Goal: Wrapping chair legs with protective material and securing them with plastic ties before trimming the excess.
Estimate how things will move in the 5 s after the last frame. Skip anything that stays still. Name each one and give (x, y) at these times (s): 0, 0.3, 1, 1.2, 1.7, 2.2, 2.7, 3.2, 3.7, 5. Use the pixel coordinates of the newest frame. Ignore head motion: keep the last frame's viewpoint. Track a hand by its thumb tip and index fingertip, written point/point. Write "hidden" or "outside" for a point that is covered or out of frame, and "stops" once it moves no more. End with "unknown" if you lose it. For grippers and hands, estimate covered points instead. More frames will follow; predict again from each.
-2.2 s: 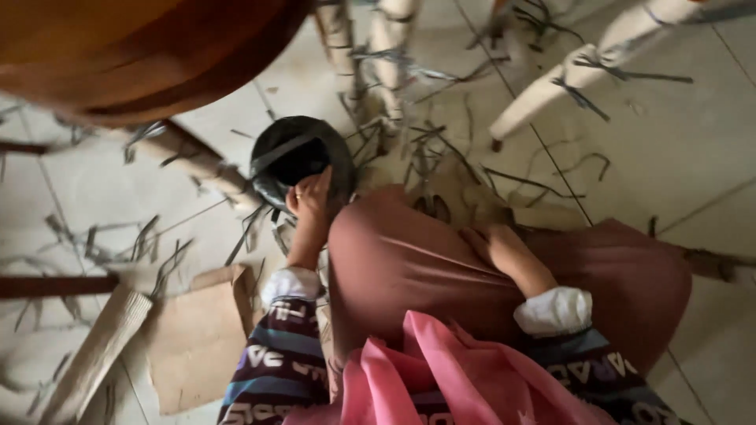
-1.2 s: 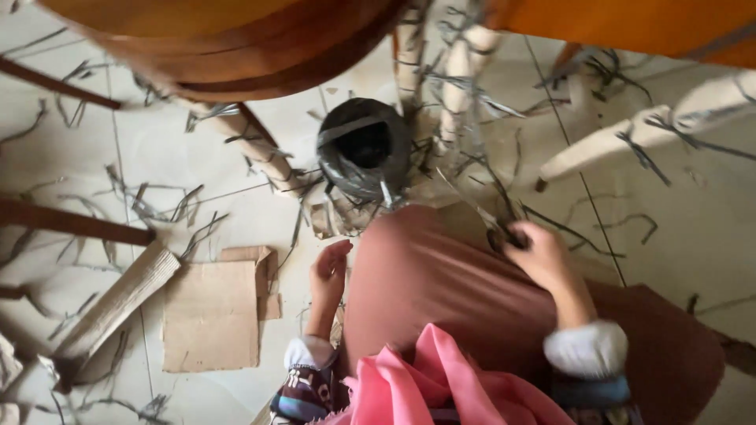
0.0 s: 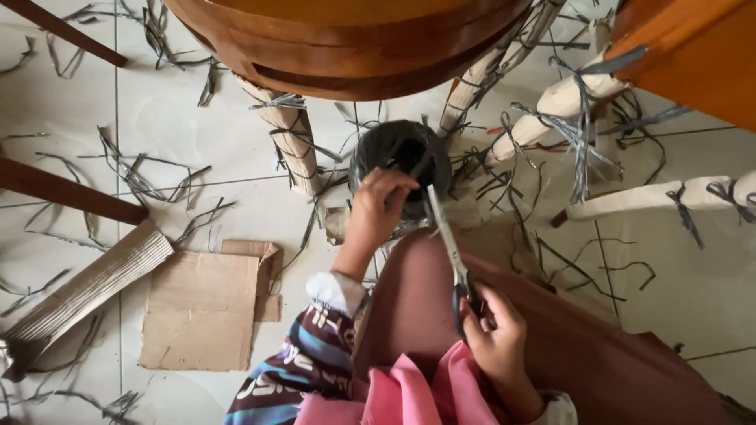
black-handled scissors: (456, 269) (467, 265) (489, 277) (551, 277) (725, 280) (711, 279) (675, 314) (623, 264) (615, 266) (608, 264)
strip of black plastic twine: (413, 177) (433, 224) (445, 209) (483, 303) (665, 201) (650, 196) (670, 184) (661, 201) (672, 212) (640, 225)
left hand: (403, 191)/(413, 184) (404, 210)/(415, 177) (420, 203)/(444, 182) (528, 254)/(533, 234) (647, 223)/(667, 203) (623, 185)/(633, 187) (636, 192)/(646, 184) (651, 214)/(644, 159) (656, 224)/(644, 143) (642, 221)/(637, 219)
right hand: (461, 308)/(473, 284) (471, 308)/(479, 288) (487, 312)/(497, 293) (508, 310)/(531, 294) (659, 286)/(666, 279) (683, 271)/(695, 282) (701, 329)/(667, 320) (628, 305)/(608, 279) (612, 299)/(608, 275) (587, 303)/(604, 296)

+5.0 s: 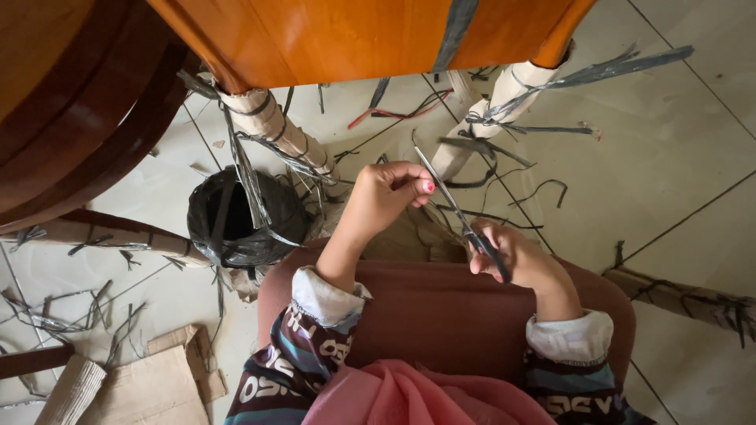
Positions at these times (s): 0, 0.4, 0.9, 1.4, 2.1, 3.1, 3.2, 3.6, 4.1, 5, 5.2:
black-handled scissors: (465, 222) (503, 203) (548, 192) (596, 164) (471, 235) (464, 233) (463, 238) (461, 236) (464, 233) stops
strip of black plastic twine: (435, 189) (462, 220) (475, 208) (420, 170) (424, 159) (440, 200) (439, 199) (448, 199) (441, 201) stops
left hand: (431, 186)/(430, 183) (455, 228)/(459, 193) (423, 217)/(425, 211) (379, 183)/(387, 179) (411, 180)/(401, 150) (446, 208)/(397, 124) (446, 209)/(396, 124) (450, 216)/(396, 121) (447, 216)/(393, 121) (447, 218)/(393, 120) (448, 217)/(412, 121)
right hand: (457, 274)/(480, 254) (467, 228)/(479, 226) (531, 196)/(547, 197) (562, 176)/(582, 178) (477, 271)/(485, 261) (461, 273)/(473, 264) (471, 290)/(471, 270) (485, 291)/(463, 265) (474, 285)/(492, 282) (474, 282)/(484, 270) (484, 286)/(489, 275)

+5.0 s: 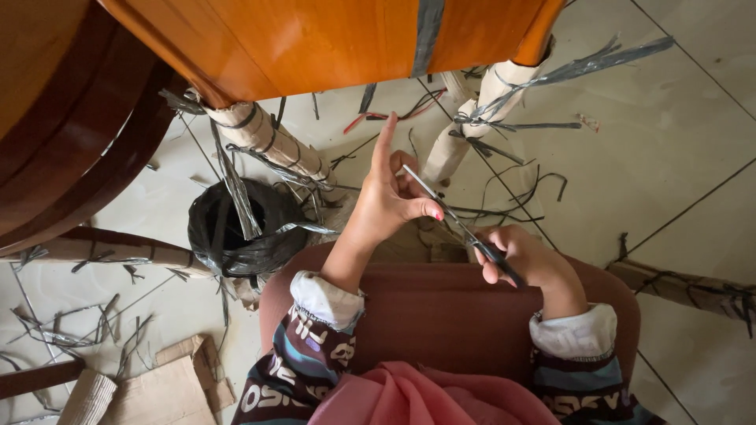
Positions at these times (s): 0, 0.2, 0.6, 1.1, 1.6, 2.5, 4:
black-handled scissors: (467, 231) (467, 230) (470, 230) (471, 230) (484, 224) (520, 238) (604, 175)
strip of black plastic twine: (435, 201) (434, 201) (434, 196) (423, 183) (439, 193) (433, 185) (423, 142)
left hand: (444, 216)/(387, 118) (444, 215)/(406, 120) (441, 205)/(417, 127) (429, 189)/(403, 122) (438, 200)/(420, 132) (424, 206)/(414, 122) (387, 166)/(391, 150)
right hand: (473, 279)/(483, 267) (483, 283)/(489, 272) (506, 279)/(486, 273) (482, 276)/(486, 267) (493, 268)/(495, 266) (548, 273)/(540, 273) (566, 169)/(582, 168)

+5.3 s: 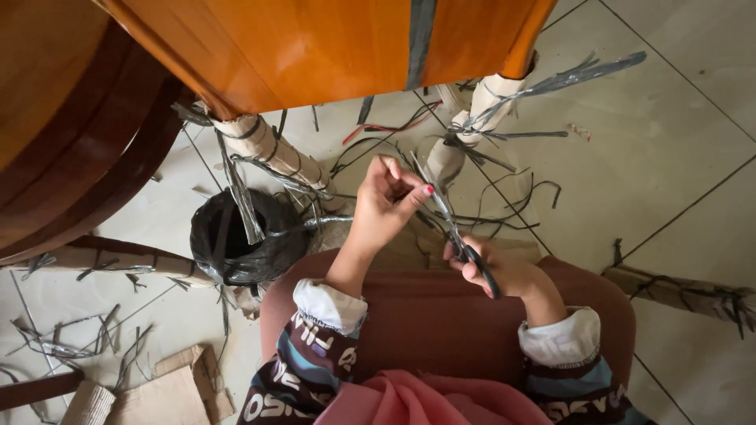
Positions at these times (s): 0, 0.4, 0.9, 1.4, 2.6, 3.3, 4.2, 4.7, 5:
black-handled scissors: (455, 233) (456, 231) (456, 231) (466, 222) (484, 219) (551, 196) (459, 234) (461, 228) (458, 233)
strip of black plastic twine: (425, 181) (427, 186) (424, 180) (449, 225) (437, 213) (462, 168) (425, 173) (439, 183) (444, 200)
left hand: (429, 190)/(399, 178) (429, 195)/(396, 183) (425, 193)/(394, 183) (451, 241)/(443, 207) (421, 218)/(424, 208) (405, 181)/(412, 176) (420, 194)/(395, 145) (430, 197)/(392, 135) (434, 204)/(398, 138)
right hand: (457, 266)/(452, 259) (462, 259)/(457, 263) (458, 249)/(469, 269) (447, 231)/(462, 230) (461, 213)/(469, 207) (509, 192)/(522, 180) (450, 285)/(468, 264) (454, 263)/(461, 256) (449, 273)/(462, 260)

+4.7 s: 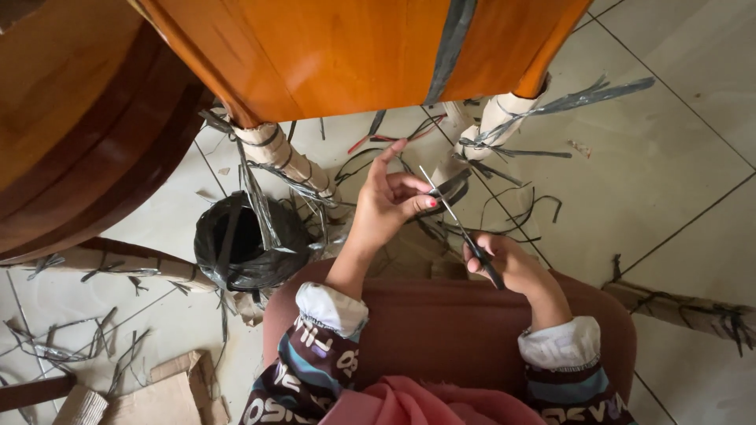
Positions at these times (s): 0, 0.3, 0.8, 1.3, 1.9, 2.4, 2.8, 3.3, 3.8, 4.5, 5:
black-handled scissors: (465, 234) (465, 238) (467, 232) (464, 243) (468, 247) (435, 244) (409, 257) stops
strip of black plastic twine: (446, 189) (451, 205) (439, 199) (440, 202) (422, 184) (431, 215) (448, 227) (456, 214) (454, 207) stops
left hand: (437, 203)/(401, 141) (441, 209)/(407, 144) (437, 205)/(406, 145) (440, 221)/(437, 226) (416, 203)/(421, 205) (419, 202)/(433, 203) (447, 223)/(442, 239) (455, 217)/(459, 211) (451, 213)/(449, 207) (452, 205)/(447, 198) (451, 194)/(453, 183)
right hand: (458, 269)/(465, 262) (453, 279)/(466, 266) (457, 264)/(477, 268) (476, 285)/(471, 282) (482, 279)/(495, 282) (435, 255)/(432, 251) (449, 225)/(444, 228) (452, 221)/(447, 232) (450, 224)/(453, 227) (455, 212)/(462, 220) (455, 211)/(463, 203)

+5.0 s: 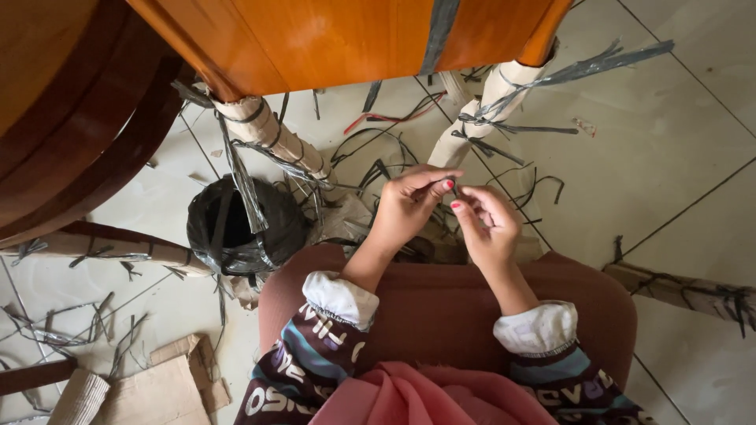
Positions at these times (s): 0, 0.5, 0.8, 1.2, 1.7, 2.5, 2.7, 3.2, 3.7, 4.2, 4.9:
strip of black plastic twine: (455, 191) (451, 181) (446, 182) (447, 179) (457, 187) (439, 177) (436, 199) (477, 207) (470, 199) (462, 194) (469, 178)
left hand: (452, 181)/(455, 169) (447, 185)/(427, 139) (439, 186)/(422, 136) (444, 187)/(444, 168) (409, 157)/(420, 162) (412, 168)/(416, 166) (398, 149)/(399, 166) (416, 215)/(404, 222) (414, 227)/(392, 182) (463, 213)/(460, 163) (416, 170)/(420, 167)
right hand: (456, 198)/(464, 190) (453, 190)/(463, 178) (442, 185)/(449, 171) (450, 184)/(458, 179) (516, 166)/(517, 167) (474, 196)/(470, 197) (477, 183)/(470, 185) (523, 164)/(517, 179) (471, 203)/(470, 204) (467, 197)/(455, 204) (517, 187)/(522, 184)

